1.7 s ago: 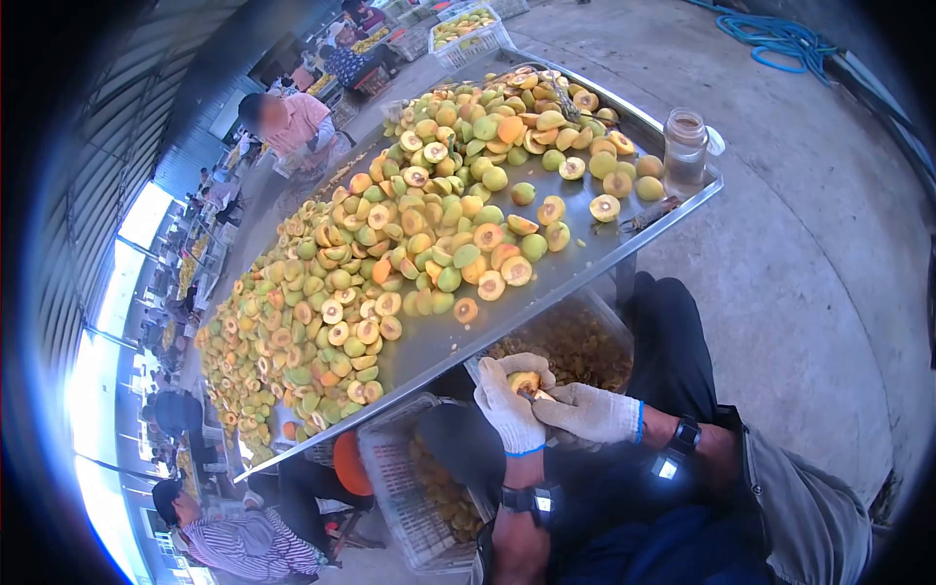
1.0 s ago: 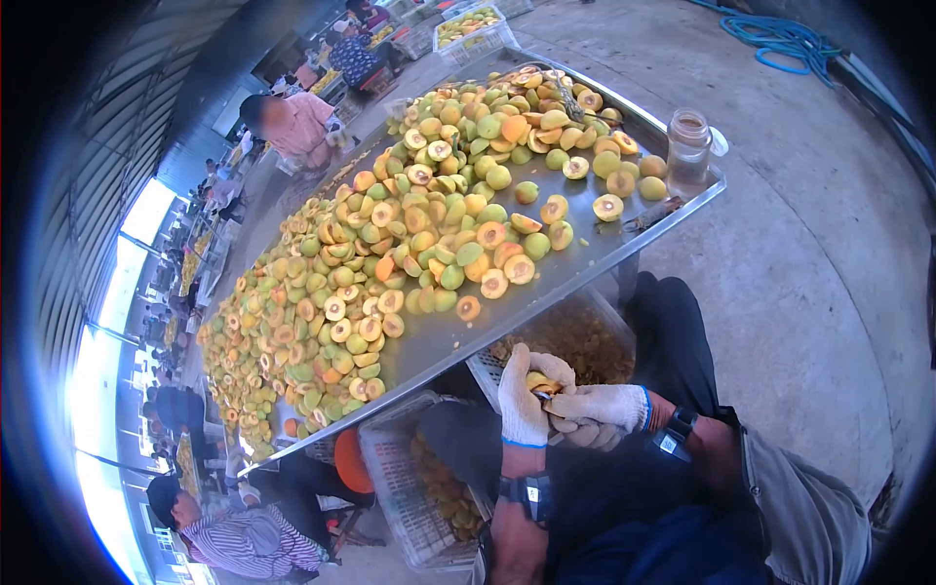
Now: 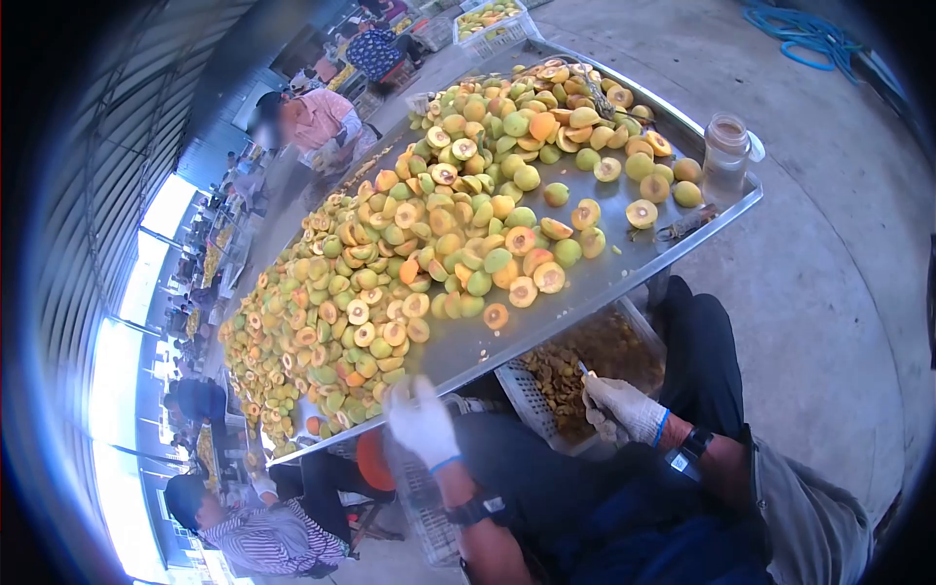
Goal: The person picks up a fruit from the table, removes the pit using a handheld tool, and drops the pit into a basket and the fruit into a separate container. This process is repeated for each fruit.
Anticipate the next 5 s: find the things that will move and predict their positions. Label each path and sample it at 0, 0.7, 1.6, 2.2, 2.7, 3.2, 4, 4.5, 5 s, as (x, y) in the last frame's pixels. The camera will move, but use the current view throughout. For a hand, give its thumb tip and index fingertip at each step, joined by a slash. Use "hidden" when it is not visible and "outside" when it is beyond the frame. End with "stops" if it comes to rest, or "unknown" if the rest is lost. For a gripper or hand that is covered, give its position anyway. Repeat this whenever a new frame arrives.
metal pitting tool: (585, 370) (588, 378) (583, 397) (577, 405) (574, 408) (574, 414) (576, 418) (579, 422) (583, 426)
small orange peach half: (496, 316) (496, 319) (564, 396) (561, 401) (557, 405) (555, 407) (563, 411) (572, 413) (582, 417)
left hand: (419, 380)/(409, 381) (507, 325)/(496, 317) (549, 388)/(564, 369) (518, 389)/(563, 380) (509, 397)/(556, 385) (511, 395)/(562, 388) (527, 382)/(580, 399) (548, 379)/(588, 409) (580, 380)/(599, 416)
right hand: (588, 375)/(593, 406) (589, 389)/(595, 413) (582, 413)/(589, 414) (574, 419)/(580, 390) (573, 421)/(581, 400) (570, 423)/(573, 426) (576, 425)/(593, 459) (580, 431)/(597, 461) (586, 432)/(612, 457)

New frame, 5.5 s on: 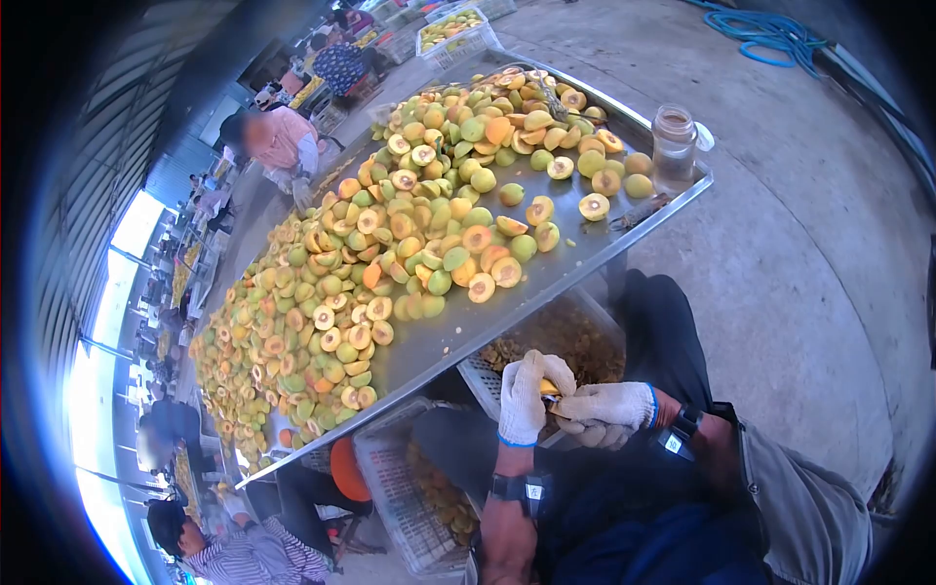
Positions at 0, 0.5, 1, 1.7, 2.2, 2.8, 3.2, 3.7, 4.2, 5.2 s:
metal pitting tool: (553, 402) (553, 403) (555, 393) (570, 341) (597, 320) (549, 386) (551, 392) (552, 395) (558, 401) (560, 415)
small orange peach half: (548, 388) (540, 389) (522, 379) hidden hidden hidden hidden hidden hidden hidden
pale yellow peach half: (481, 287) (481, 287) (481, 287) (481, 287) (484, 281) (514, 386) (534, 387) (536, 387) (547, 389) (555, 403)
left hand: (532, 349)/(565, 389) (513, 351)/(546, 383) (487, 354)/(526, 359) (375, 401)/(364, 401) (493, 280)/(473, 289) (478, 382)/(510, 364) (508, 380)/(528, 364) (507, 374)/(532, 365) (521, 369)/(552, 375) (548, 363)/(573, 398)
right hand: (556, 407)/(587, 428) (560, 402)/(584, 427) (565, 387)/(580, 421) (572, 346)/(571, 376) (596, 324)/(588, 351) (556, 397)/(561, 410) (551, 409)/(553, 392) (551, 403)/(554, 379) (556, 410)/(570, 438) (566, 414)/(590, 432)

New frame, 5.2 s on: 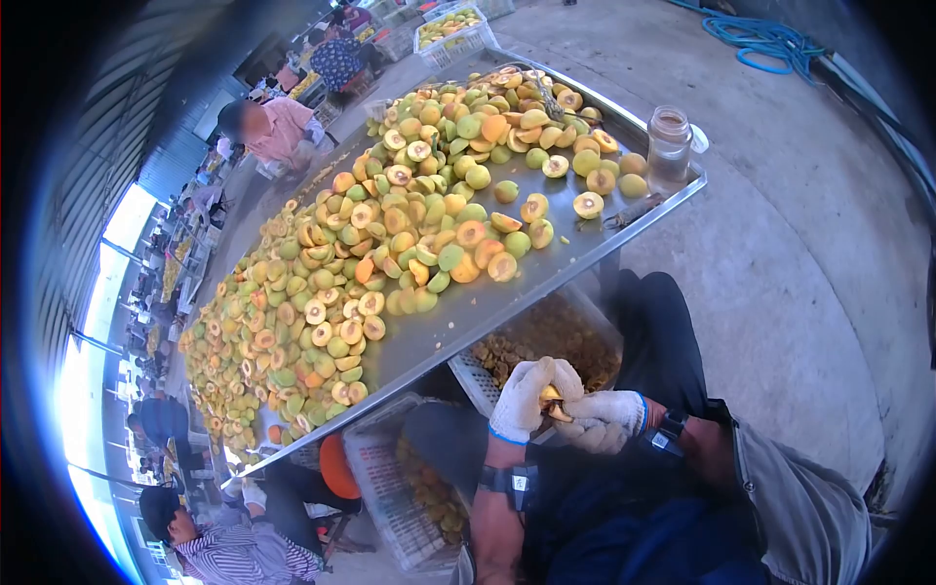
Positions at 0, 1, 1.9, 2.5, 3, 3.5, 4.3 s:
metal pitting tool: (554, 409) (537, 390) (551, 350) (546, 368) (543, 370) stops
pale yellow peach half: (550, 396) (457, 407) hidden hidden hidden hidden hidden
green peach half: (450, 257) (450, 257) (450, 257) (452, 256) (481, 345) (517, 365) (522, 367)
left hand: (544, 356)/(568, 391) (420, 391)/(456, 383) (419, 321)/(412, 316) (470, 264)/(444, 258) (447, 335)/(481, 320) (481, 352)/(514, 338) (489, 354)/(521, 344)
right hand: (561, 408)/(584, 426) (550, 394)/(565, 425) (557, 353)/(556, 386) (549, 369)/(554, 397) (552, 379)/(555, 395) (541, 375)/(541, 379) (535, 382)/(546, 366)

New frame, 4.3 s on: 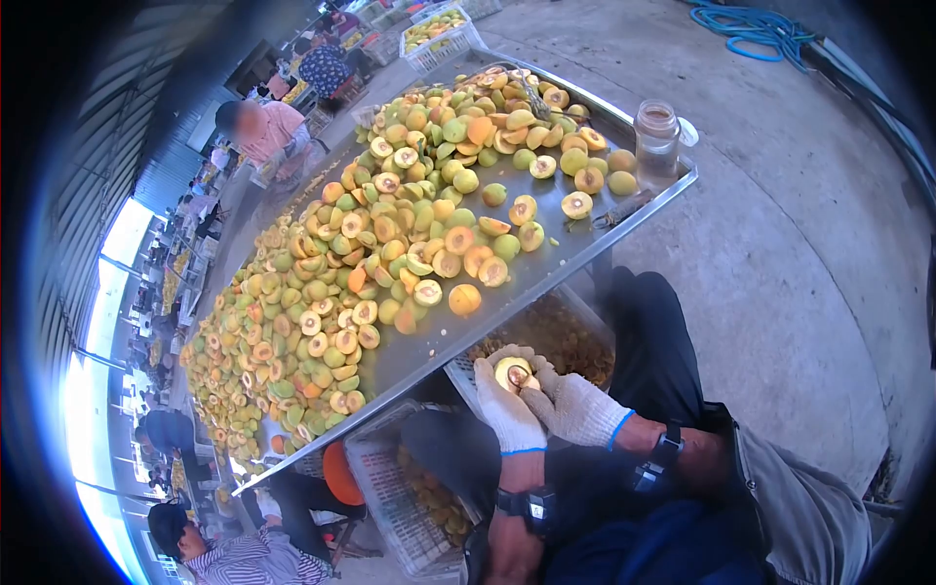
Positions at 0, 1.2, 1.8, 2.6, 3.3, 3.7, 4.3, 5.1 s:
metal pitting tool: (526, 380) (526, 392) (525, 402) (532, 385) (535, 370) (539, 361) (532, 371) (519, 371)
green peach half: (512, 374) (512, 382) (513, 387) (494, 386) hidden hidden hidden hidden
large orange peach half: (464, 300) (464, 300) (464, 300) (464, 300) (464, 300) (464, 291) (477, 349) (505, 366)
left hand: (478, 363)/(510, 351) (480, 365)/(517, 362) (472, 365)/(522, 376) (458, 369)/(500, 365) (369, 391)/(374, 384) (474, 283)/(449, 278) (448, 337)/(472, 322) (464, 358)/(496, 340)
right hand: (525, 389)/(537, 372) (525, 399)/(530, 392) (525, 406)/(535, 433) (543, 392)/(554, 422) (542, 367)/(553, 402) (545, 367)/(552, 399) (536, 379)/(539, 391) (518, 381)/(527, 381)

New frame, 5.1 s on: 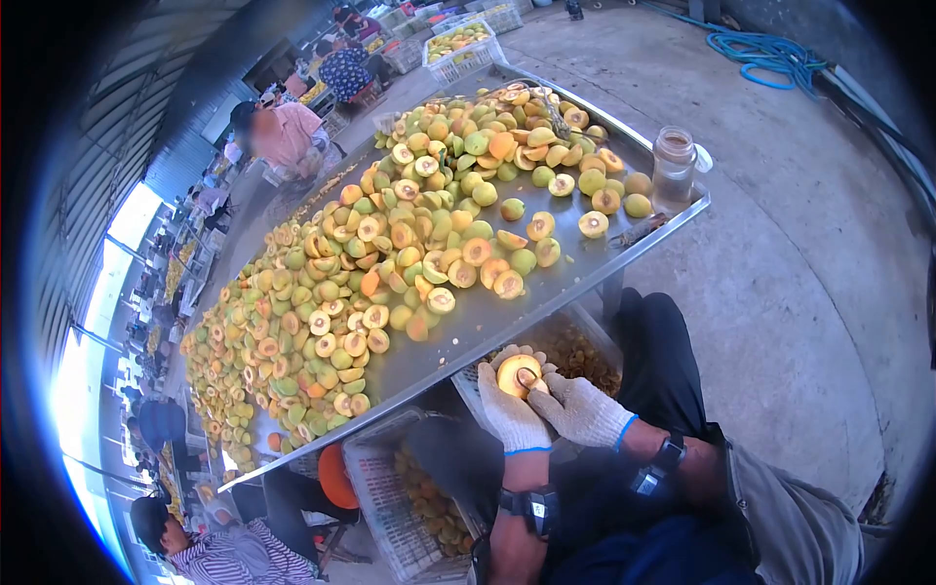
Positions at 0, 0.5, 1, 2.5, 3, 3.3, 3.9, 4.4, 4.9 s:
metal pitting tool: (534, 382) (535, 396) (536, 408) hidden (552, 366) (534, 376) (536, 377) (534, 388) (537, 398)
yellow-green peach half: (509, 284) (509, 284) (509, 284) (516, 277) (489, 353) (510, 369) (520, 372) (520, 377) (522, 383)
left hand: (479, 366)/(512, 350) (473, 365)/(514, 356) (481, 362)/(538, 383) (523, 278)/(500, 285) (477, 346)/(490, 335) (474, 361)/(505, 343) (485, 362)/(516, 351) (483, 360)/(516, 356) (482, 355)/(524, 365)
right hand: (533, 391)/(540, 392) (534, 405)/(542, 407) (536, 416)/(548, 444) (568, 364)/(568, 393) (555, 378)/(547, 380) (542, 387)/(540, 378) (534, 386)/(540, 373) (533, 398)/(539, 395) (533, 407)/(537, 415)

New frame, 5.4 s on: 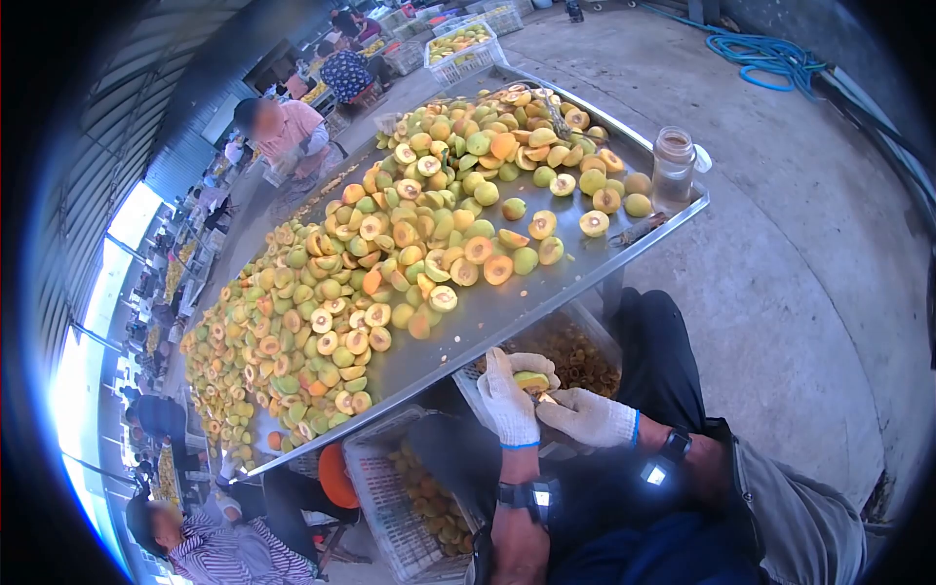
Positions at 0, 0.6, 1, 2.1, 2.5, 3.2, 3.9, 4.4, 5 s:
metal pitting tool: (543, 398) (551, 396) (555, 391) (562, 400) (564, 363) (538, 374) (549, 380) (534, 383) (525, 386)
yellow-green peach half: (531, 382) (541, 379) (543, 380) (558, 385) (516, 376) hidden hidden hidden hidden
brownish-yellow peach half: (420, 326) (420, 326) (420, 326) (420, 326) (420, 326) (420, 326) (413, 336) (498, 373) (509, 382)
left hand: (486, 349)/(539, 365) (495, 345)/(548, 362) (498, 355)/(543, 355) (522, 349)/(571, 373) (476, 362)/(508, 354) (389, 360)/(375, 357) (410, 336)/(406, 321) (468, 377)/(485, 351) (486, 369)/(502, 356)
right hand: (539, 406)/(547, 432) (547, 403)/(559, 437) (559, 393)/(576, 427) (565, 405)/(590, 428) (572, 363)/(574, 404) (545, 378)/(548, 408) (549, 388)/(553, 407) (543, 392)/(545, 391) (526, 396)/(536, 384)

